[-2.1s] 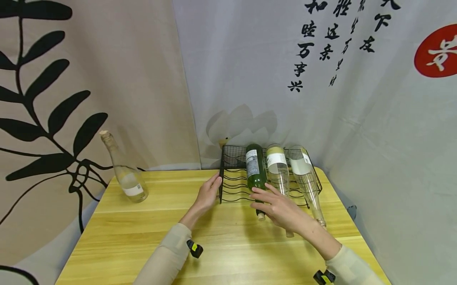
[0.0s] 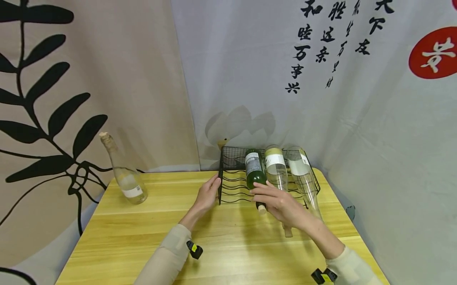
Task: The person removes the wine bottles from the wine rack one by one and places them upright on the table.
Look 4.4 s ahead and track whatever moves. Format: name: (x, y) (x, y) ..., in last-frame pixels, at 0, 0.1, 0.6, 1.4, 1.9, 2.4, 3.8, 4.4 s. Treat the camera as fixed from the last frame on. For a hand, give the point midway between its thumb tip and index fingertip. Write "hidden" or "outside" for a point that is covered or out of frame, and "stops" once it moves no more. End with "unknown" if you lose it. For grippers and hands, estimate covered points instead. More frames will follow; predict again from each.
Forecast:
green wine bottle: (256, 173) (256, 172) (256, 168) (254, 162) (253, 160) (253, 161) (255, 195) (248, 213)
right hand: (254, 200) (254, 198) (257, 185) (252, 170) (251, 164) (254, 162) (257, 175) (248, 188)

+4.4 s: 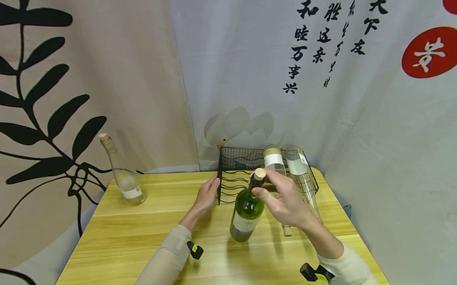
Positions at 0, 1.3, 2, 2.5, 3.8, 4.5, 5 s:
green wine bottle: (247, 211) (242, 222) stops
right hand: (247, 187) (238, 198) (236, 197) (236, 197) (238, 193) (262, 180) (282, 172)

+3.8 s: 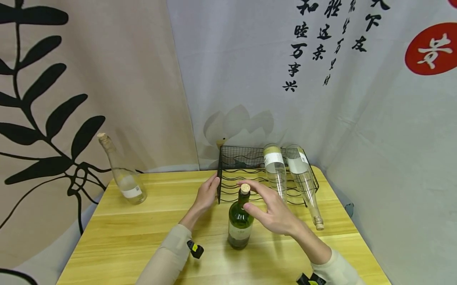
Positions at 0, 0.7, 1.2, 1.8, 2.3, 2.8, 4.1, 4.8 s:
right hand: (237, 192) (261, 179) (281, 171) (303, 164) (312, 168) (312, 174) stops

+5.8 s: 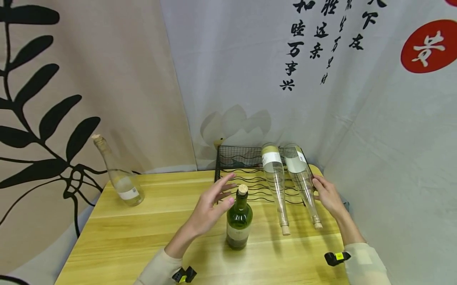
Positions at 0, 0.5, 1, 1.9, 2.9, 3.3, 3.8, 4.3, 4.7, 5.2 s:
green wine bottle: (239, 222) (239, 222) (239, 222) (239, 221) (222, 212) (208, 205) (187, 198) (173, 192) (165, 184) (156, 180)
left hand: (230, 185) (241, 193) (241, 195) (242, 196) (220, 184) (202, 176) (179, 168) (163, 161) (154, 153) (142, 148)

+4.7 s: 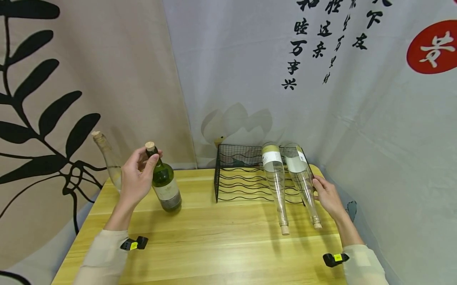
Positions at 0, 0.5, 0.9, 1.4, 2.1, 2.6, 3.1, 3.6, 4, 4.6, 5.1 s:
green wine bottle: (165, 182) (155, 178) (147, 176) (143, 174) (146, 174) (146, 175) (141, 174) stops
left hand: (154, 151) (142, 146) (133, 145) (128, 142) (128, 142) (128, 143) (128, 144) (126, 146) (124, 144) (158, 147) (190, 155)

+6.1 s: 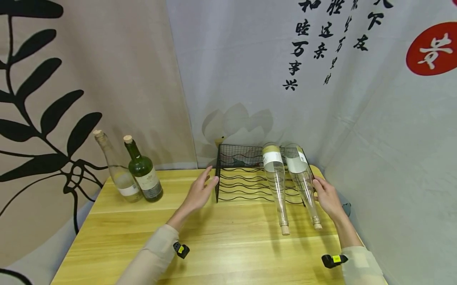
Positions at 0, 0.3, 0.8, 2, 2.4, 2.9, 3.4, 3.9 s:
right hand: (309, 177) (309, 177) (309, 177) (313, 176) (313, 172) (297, 179) (284, 194) (280, 208)

